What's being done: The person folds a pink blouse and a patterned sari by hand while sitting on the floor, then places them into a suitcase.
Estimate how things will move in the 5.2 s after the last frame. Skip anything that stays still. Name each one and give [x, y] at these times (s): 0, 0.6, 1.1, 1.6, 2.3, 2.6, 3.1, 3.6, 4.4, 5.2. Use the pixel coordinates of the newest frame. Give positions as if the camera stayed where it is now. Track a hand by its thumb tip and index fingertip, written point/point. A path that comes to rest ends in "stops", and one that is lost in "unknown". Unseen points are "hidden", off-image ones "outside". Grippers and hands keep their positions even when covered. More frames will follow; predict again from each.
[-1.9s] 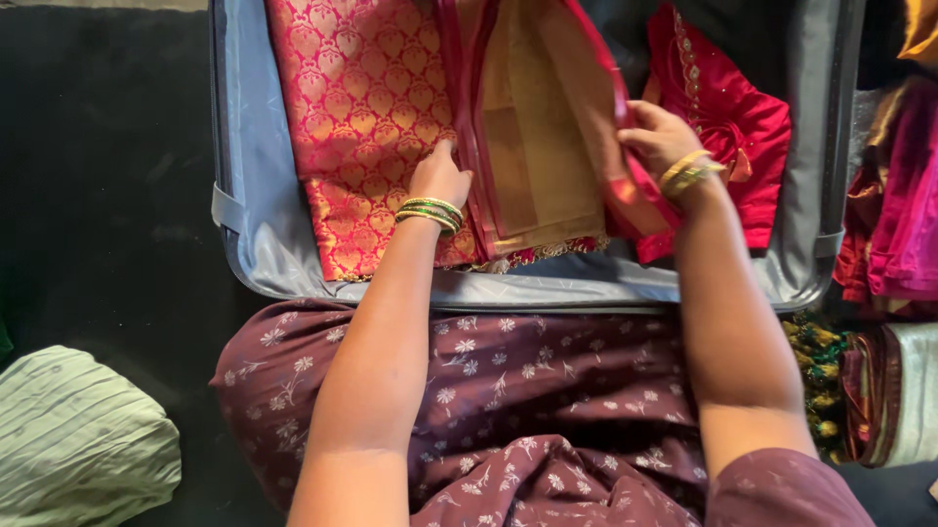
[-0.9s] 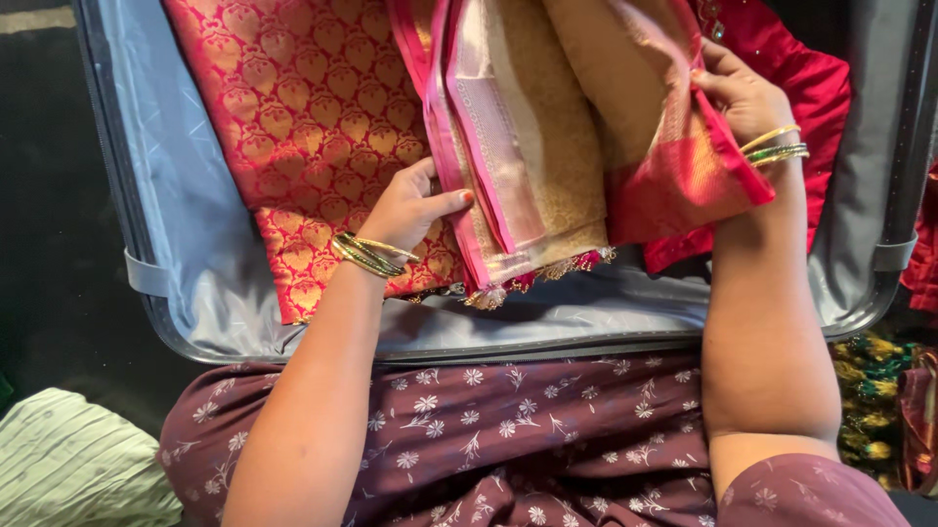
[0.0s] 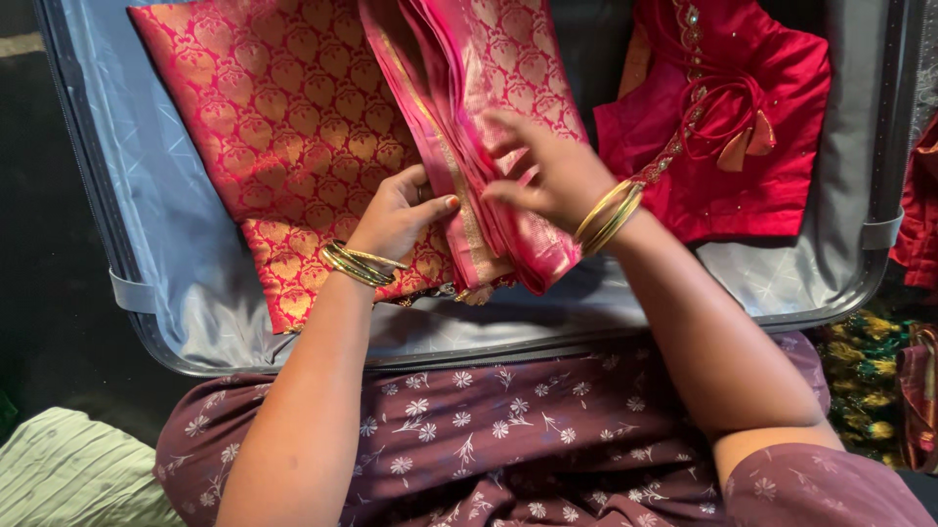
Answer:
red and gold patterned sari: [381, 139] [378, 141] [401, 141] [406, 136] [411, 130] [410, 132] [409, 135] [396, 141] [375, 137] [376, 147]
left hand: [453, 200]/[461, 176] [457, 207]/[467, 191] [440, 188]/[453, 181] [423, 172]/[437, 166] [392, 154]/[401, 148] [389, 153]/[401, 146] [392, 155]/[408, 144] [416, 170]/[432, 155] [434, 177]/[421, 168] [497, 233]/[506, 186]
right hand: [491, 192]/[492, 115] [520, 183]/[484, 118] [652, 80]/[645, 21] [681, 62]/[675, 17] [700, 46]/[703, 13] [700, 47]/[702, 14] [696, 53]/[690, 16] [636, 83]/[611, 34] [543, 195]/[525, 124] [492, 215]/[493, 112]

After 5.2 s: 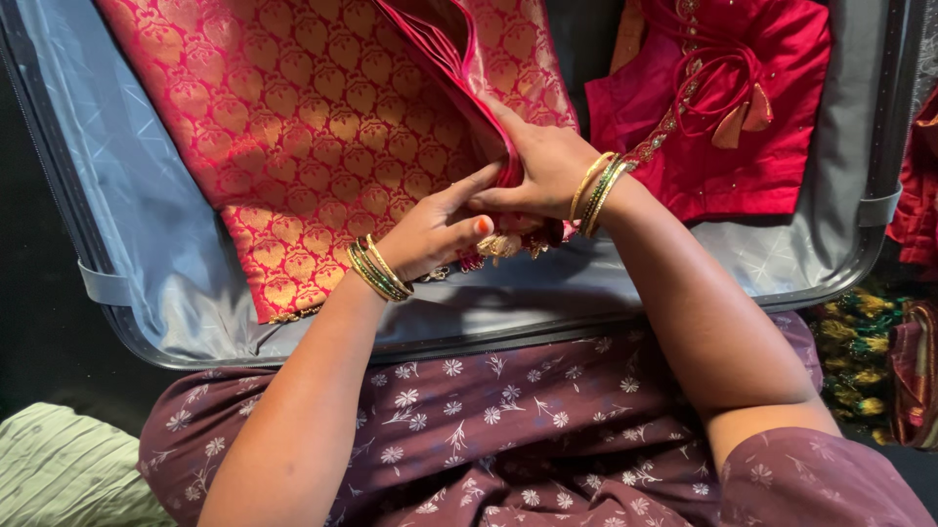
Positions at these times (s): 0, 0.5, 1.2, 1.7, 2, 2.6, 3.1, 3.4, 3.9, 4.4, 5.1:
red and gold patterned sari: [359, 132] [370, 128] [448, 104] [442, 106] [443, 108] [445, 110] [444, 110] [444, 107] [448, 104] [420, 119] [435, 118]
left hand: [488, 220]/[497, 170] [477, 220]/[458, 178] [459, 209]/[450, 179] [459, 210]/[451, 180] [460, 210]/[452, 182] [461, 210]/[451, 187] [458, 208]/[451, 183] [464, 211]/[454, 180] [427, 127]/[434, 117] [355, 103]/[388, 114] [386, 145]/[393, 105]
right hand: [483, 201]/[482, 92] [562, 128]/[528, 95] [761, 54]/[786, 23] [731, 71]/[747, 55] [722, 72]/[738, 50] [744, 46]/[749, 28] [752, 57]/[768, 57] [762, 125]/[783, 142] [743, 141]/[750, 140] [497, 222]/[483, 164] [509, 217]/[481, 175]

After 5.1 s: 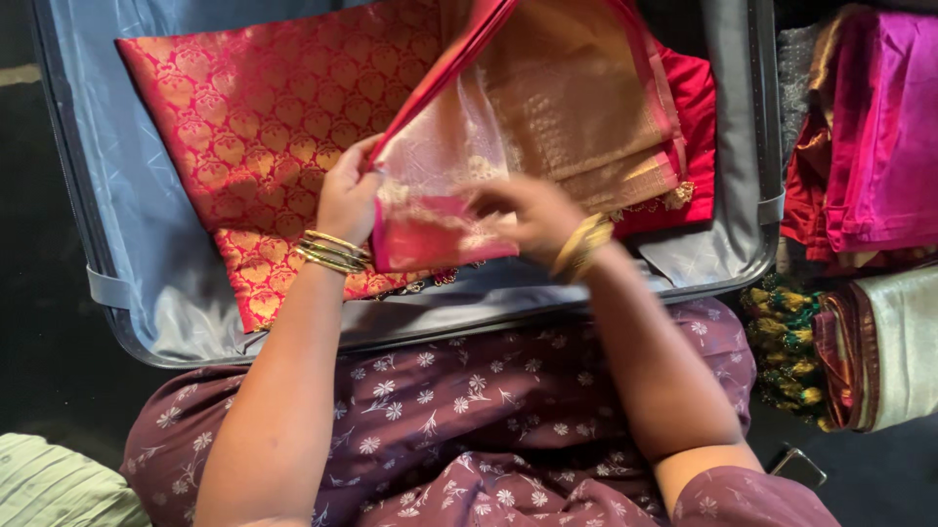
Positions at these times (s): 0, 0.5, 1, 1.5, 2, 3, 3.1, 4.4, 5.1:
left hand: [380, 173]/[385, 141] [340, 141]/[362, 142] [299, 122]/[320, 124] [223, 111]/[244, 91] [340, 146]/[349, 152] [358, 150]/[347, 137] [364, 160]/[368, 136] [423, 203]/[423, 176] [367, 161]/[368, 192]
right hand: [488, 222]/[463, 189] [677, 104]/[686, 84] [648, 125]/[665, 107] [649, 132]/[667, 112] [641, 135]/[657, 123] [598, 133]/[612, 103] [576, 140]/[593, 98] [436, 264]/[416, 187] [595, 147]/[605, 103]

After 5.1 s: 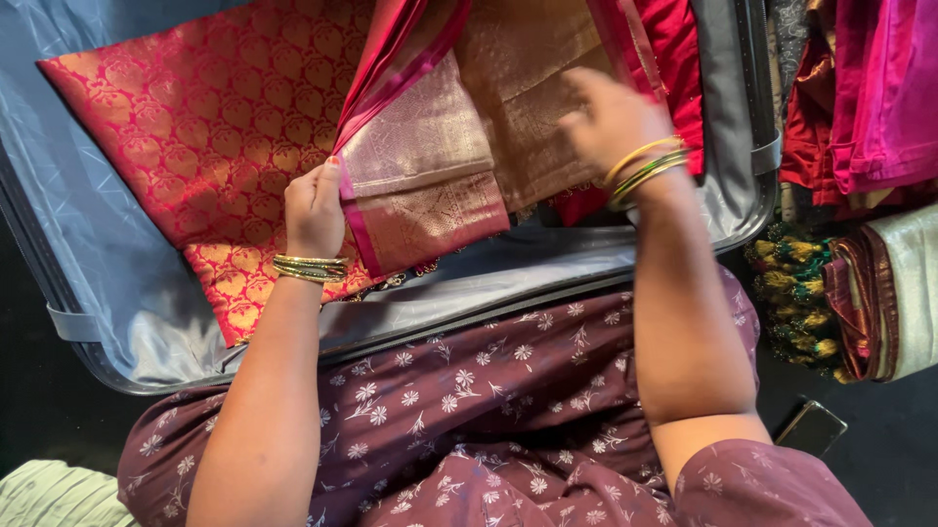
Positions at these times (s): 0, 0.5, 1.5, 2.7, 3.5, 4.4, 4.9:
left hand: [330, 161]/[338, 192] [345, 160]/[354, 158] [368, 185]/[334, 112] [365, 176]/[355, 129] [398, 187]/[379, 161] [385, 187]/[373, 155] [383, 184]/[372, 152]
right hand: [565, 120]/[573, 70] [639, 111]/[655, 101] [436, 181]/[445, 169] [617, 125]/[649, 97] [427, 237]/[404, 209] [420, 312]/[399, 241] [423, 269]/[427, 233]

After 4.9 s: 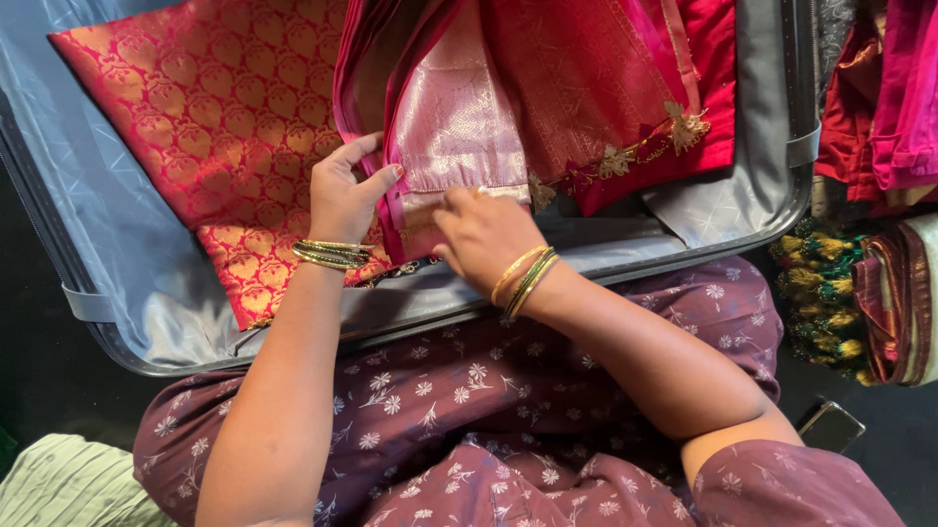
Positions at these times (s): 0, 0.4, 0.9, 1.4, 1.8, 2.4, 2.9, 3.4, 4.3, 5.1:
left hand: [398, 170]/[389, 137] [391, 163]/[384, 130] [361, 143]/[341, 105] [332, 132]/[331, 115] [290, 116]/[307, 88] [414, 177]/[400, 155] [374, 147]/[356, 138] [323, 134]/[278, 119] [461, 208]/[452, 181] [420, 170]/[430, 163]
right hand: [438, 258]/[443, 222] [460, 243]/[455, 179] [623, 120]/[650, 110] [648, 87]/[665, 89] [487, 258]/[496, 214] [482, 211]/[434, 173] [526, 203]/[505, 198] [531, 194]/[515, 185] [480, 168]/[468, 159] [504, 136]/[505, 129]

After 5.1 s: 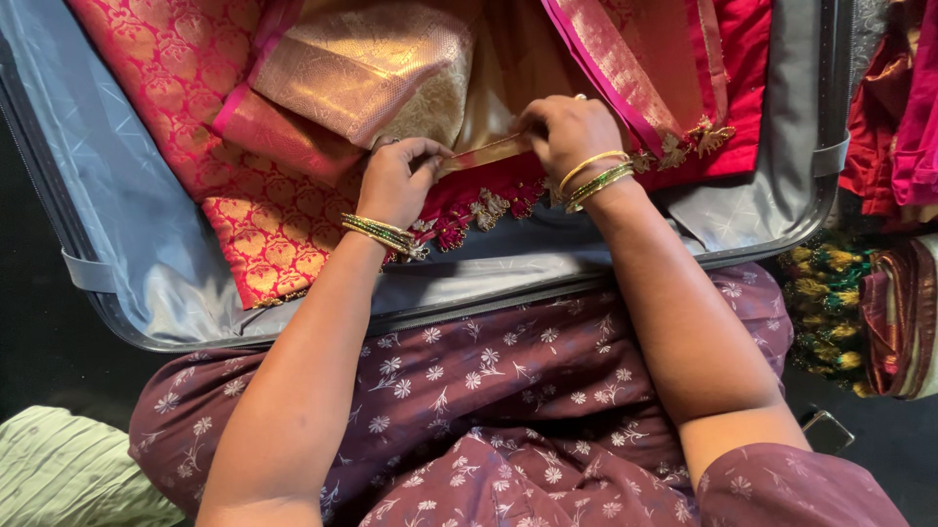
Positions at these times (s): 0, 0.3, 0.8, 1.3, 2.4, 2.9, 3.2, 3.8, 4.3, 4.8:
red and gold patterned sari: [410, 105] [408, 109] [410, 109] [415, 106] [443, 104] [461, 100] [478, 106] [459, 93] [446, 88] [415, 83]
left hand: [436, 161]/[446, 154] [435, 160]/[445, 156] [442, 164]/[449, 155] [454, 189]/[465, 173] [244, 114]/[254, 114] [374, 111]/[351, 118] [552, 108]/[535, 100] [467, 244]/[461, 189] [324, 169]/[292, 125] [342, 181]/[311, 132]
right hand: [524, 132]/[525, 126] [544, 119]/[553, 115] [570, 116]/[566, 111] [625, 132]/[638, 102] [623, 112]/[669, 40] [625, 102]/[654, 53] [663, 81]/[696, 34] [677, 92]/[714, 59] [683, 92]/[728, 65] [663, 96]/[680, 80]

